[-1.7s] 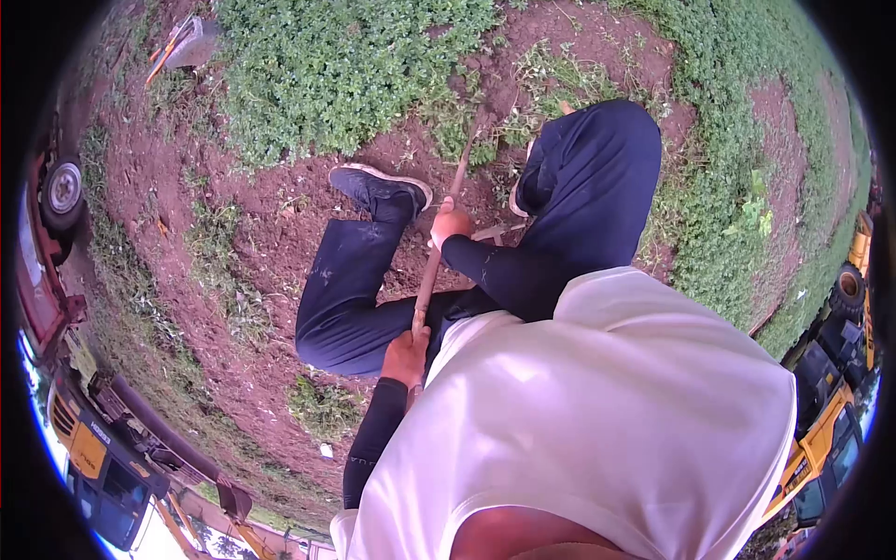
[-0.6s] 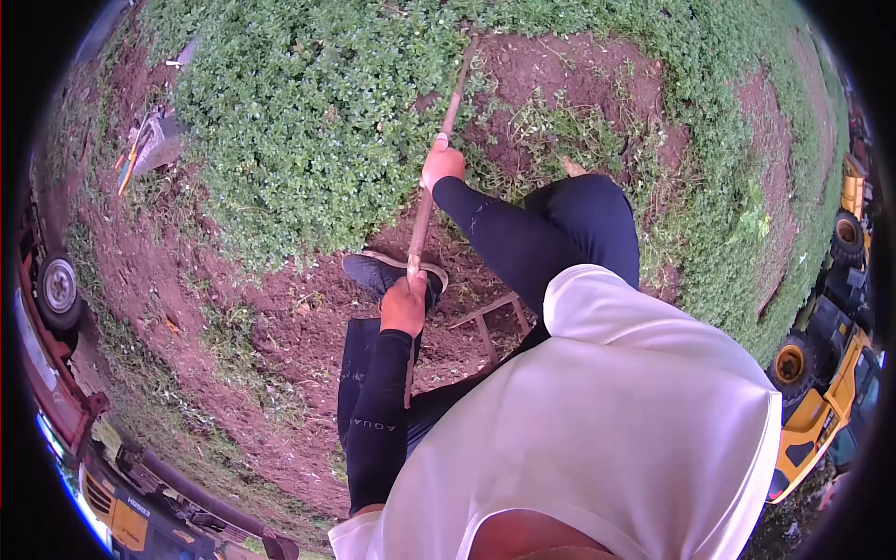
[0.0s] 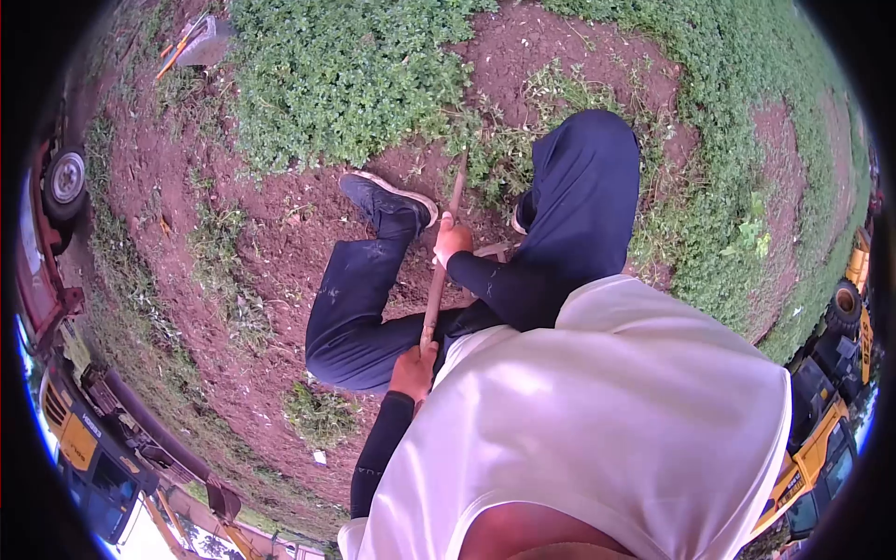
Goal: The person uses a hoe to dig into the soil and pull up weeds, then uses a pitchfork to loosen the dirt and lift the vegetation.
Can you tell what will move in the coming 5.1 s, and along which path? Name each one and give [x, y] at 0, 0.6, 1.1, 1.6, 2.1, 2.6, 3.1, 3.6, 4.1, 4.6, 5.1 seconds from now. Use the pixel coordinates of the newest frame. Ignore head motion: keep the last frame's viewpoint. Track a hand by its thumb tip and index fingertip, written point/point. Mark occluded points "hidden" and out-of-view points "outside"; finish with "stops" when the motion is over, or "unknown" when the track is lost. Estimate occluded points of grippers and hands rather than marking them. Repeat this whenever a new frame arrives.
hoe with a wooden handle: [444, 255] [475, 89] [427, 102] [447, 244] [500, 203] [520, 188] [535, 189] [528, 205] [511, 180] [447, 51] [410, 164]
left hand: [435, 344]/[429, 361] [453, 140]/[440, 161] [413, 155]/[411, 175] [451, 322]/[449, 339] [484, 286]/[475, 295] [490, 268]/[482, 288] [496, 303]/[476, 299] [509, 281]/[497, 290] [500, 261]/[504, 272] [435, 88]/[430, 113] [414, 235]/[417, 255]
right hand: [445, 213]/[440, 242] [498, 50]/[478, 70] [446, 51]/[436, 74] [447, 188]/[446, 216] [515, 140]/[504, 162] [535, 131]/[535, 151] [575, 117]/[543, 142] [550, 120]/[533, 143] [514, 107]/[504, 135] [464, 8]/[450, 31] [411, 117]/[409, 150]

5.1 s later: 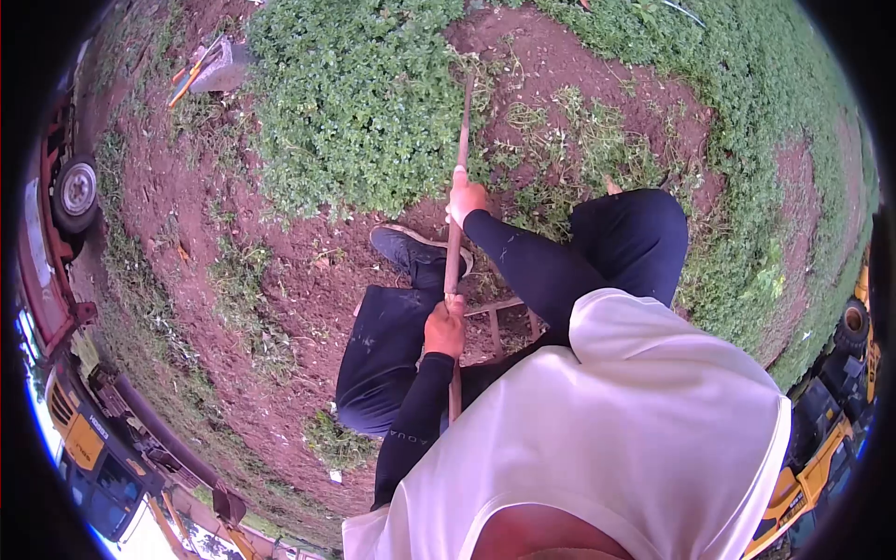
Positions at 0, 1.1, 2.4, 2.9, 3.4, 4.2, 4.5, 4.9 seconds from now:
hoe with a wooden handle: [455, 232] [506, 203] [485, 317] [490, 172] [436, 167] [473, 336] [507, 298] [542, 292]
left hand: [459, 309]/[460, 325] [507, 262]/[508, 284] [495, 398]/[493, 412] [484, 256]/[487, 282] [430, 241]/[441, 265] [483, 425]/[488, 439] [497, 388]/[499, 405] [514, 383]/[509, 386]
right hand: [455, 180]/[452, 214] [505, 142]/[501, 171] [483, 254]/[482, 280] [497, 90]/[485, 119] [436, 112]/[441, 134] [462, 275]/[466, 297] [515, 216]/[507, 240] [560, 206]/[552, 227]

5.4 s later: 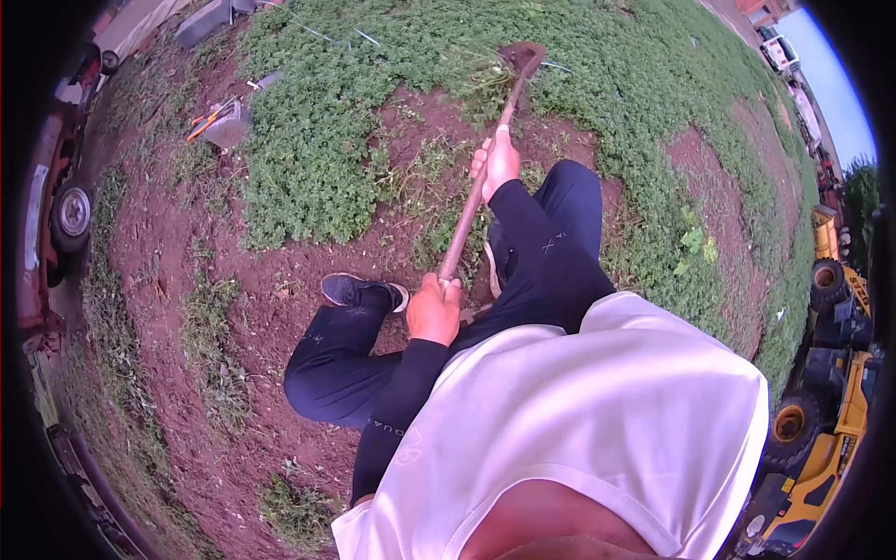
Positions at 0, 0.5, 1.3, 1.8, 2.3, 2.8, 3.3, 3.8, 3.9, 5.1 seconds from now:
hoe with a wooden handle: [477, 193] [416, 221] [349, 218] [384, 270] [422, 259] [332, 186] [318, 239] [302, 235] [309, 232] [409, 232]
left hand: [455, 279]/[440, 286] [418, 253]/[428, 269] [344, 234]/[353, 253] [390, 302]/[404, 320] [421, 293]/[432, 320] [342, 197]/[352, 211] [286, 234]/[304, 231] [269, 235]/[280, 241] [278, 233]/[287, 241] [395, 220]/[406, 230]
right hand: [499, 123]/[483, 144] [413, 173]/[410, 194] [350, 179]/[356, 197] [375, 237]/[385, 257] [417, 215]/[420, 236] [332, 165]/[334, 180] [312, 225]/[321, 241] [303, 225]/[319, 234] [315, 223]/[330, 231] [447, 223]/[470, 236]

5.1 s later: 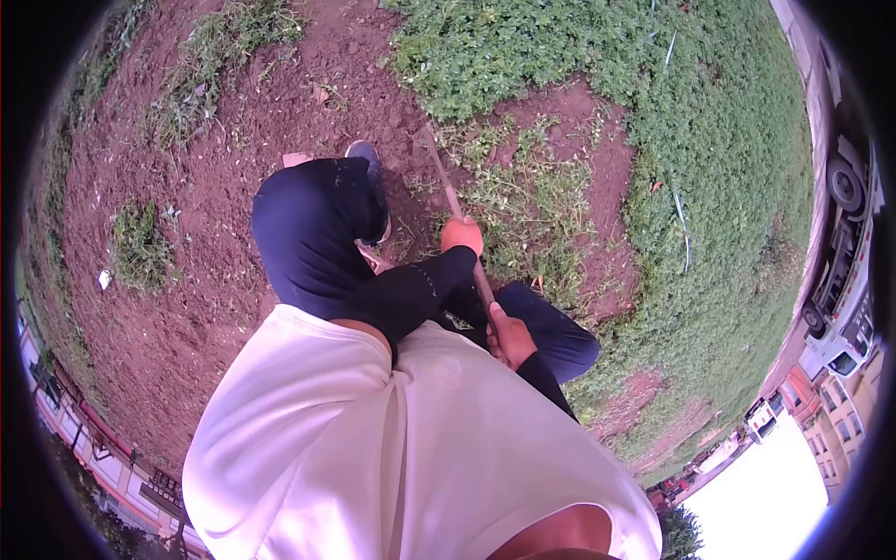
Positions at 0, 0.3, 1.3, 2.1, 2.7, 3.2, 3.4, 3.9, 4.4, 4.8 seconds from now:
hoe with a wooden handle: [468, 246] [435, 176] [474, 218] [451, 87] [488, 266] [450, 101] [453, 55] [538, 222] [487, 204] [487, 210]
left hand: [473, 211]/[467, 224] [420, 124]/[418, 138] [476, 193]/[470, 202] [446, 34]/[443, 50] [491, 242]/[485, 252] [443, 50]/[441, 64] [450, 11]/[448, 24] [544, 193]/[533, 201] [496, 160]/[494, 171] [499, 196]/[494, 203]
right hand: [496, 304]/[492, 333] [458, 216]/[457, 246] [497, 274]/[490, 302] [465, 98]/[455, 123] [497, 325]/[484, 348] [465, 120]/[458, 147] [469, 68]/[459, 93] [546, 271]/[529, 293] [498, 263]/[486, 286] [501, 290]/[498, 326]

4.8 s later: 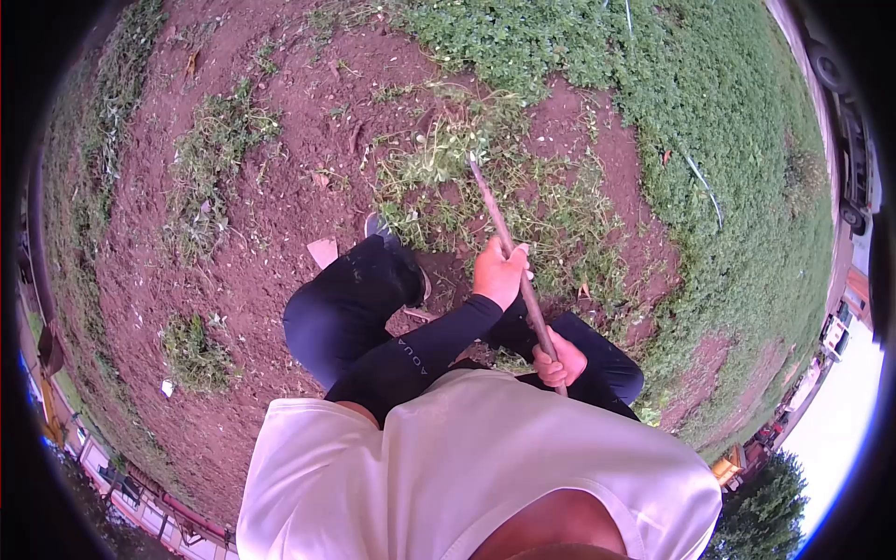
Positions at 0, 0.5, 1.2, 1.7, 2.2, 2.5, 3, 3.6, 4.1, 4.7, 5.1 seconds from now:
hoe with a wooden handle: [511, 255] [457, 239] [496, 189] [512, 221] [460, 97] [511, 185] [459, 73] [526, 221] [507, 180] [537, 177] [557, 268]
left hand: [518, 240]/[515, 247] [440, 189]/[445, 203] [475, 141]/[487, 164] [498, 176]/[506, 197] [436, 51]/[444, 68] [494, 138]/[501, 157] [448, 32]/[452, 47] [519, 177]/[515, 190] [497, 137]/[499, 150] [525, 134]/[524, 147] [558, 232]/[556, 245]
right hand: [546, 324]/[551, 358] [493, 280]/[494, 313] [520, 223]/[518, 252] [542, 273]/[540, 300] [476, 114]/[475, 139] [534, 221]/[533, 248] [476, 85]/[472, 111] [543, 254]/[535, 283] [524, 205]/[519, 230] [554, 199]/[546, 223] [569, 307]/[559, 331]

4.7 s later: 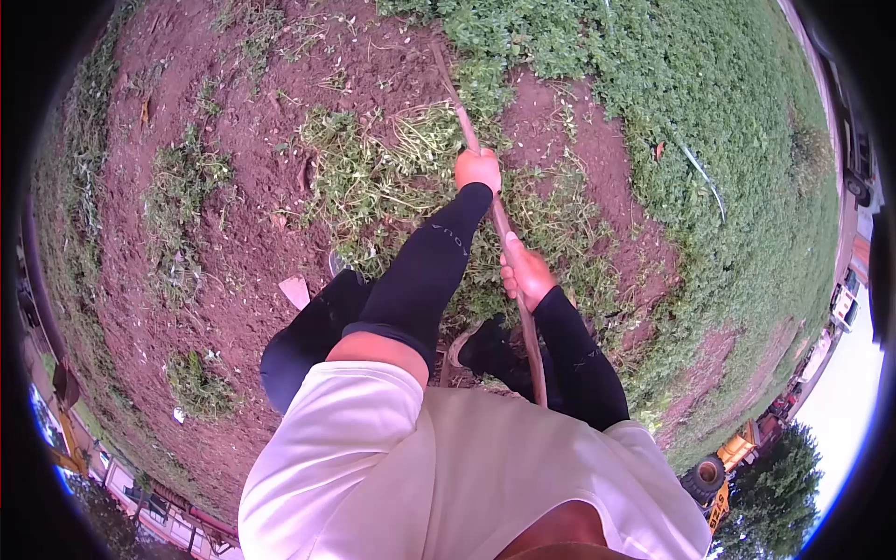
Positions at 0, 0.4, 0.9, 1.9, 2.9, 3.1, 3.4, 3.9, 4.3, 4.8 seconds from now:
hoe with a wooden handle: [496, 204] [523, 310] [503, 186] [514, 277] [578, 390] [660, 427] [570, 430] [536, 436] [513, 436] [560, 424]
left hand: [482, 150]/[483, 165] [526, 264]/[525, 278] [491, 130]/[494, 147] [515, 222]/[511, 236] [480, 372]/[468, 318] [355, 341]/[341, 307] [300, 340]/[297, 319] [344, 317]/[323, 299] [405, 288]/[379, 274] [415, 301]/[391, 284]
right hand: [512, 236]/[505, 264] [534, 358]/[524, 382] [518, 218]/[513, 246] [520, 324]/[510, 346] [580, 425]/[573, 415] [635, 451]/[630, 445] [568, 433]/[550, 438] [529, 455]/[510, 459] [504, 452]/[488, 457] [553, 437]/[532, 438]

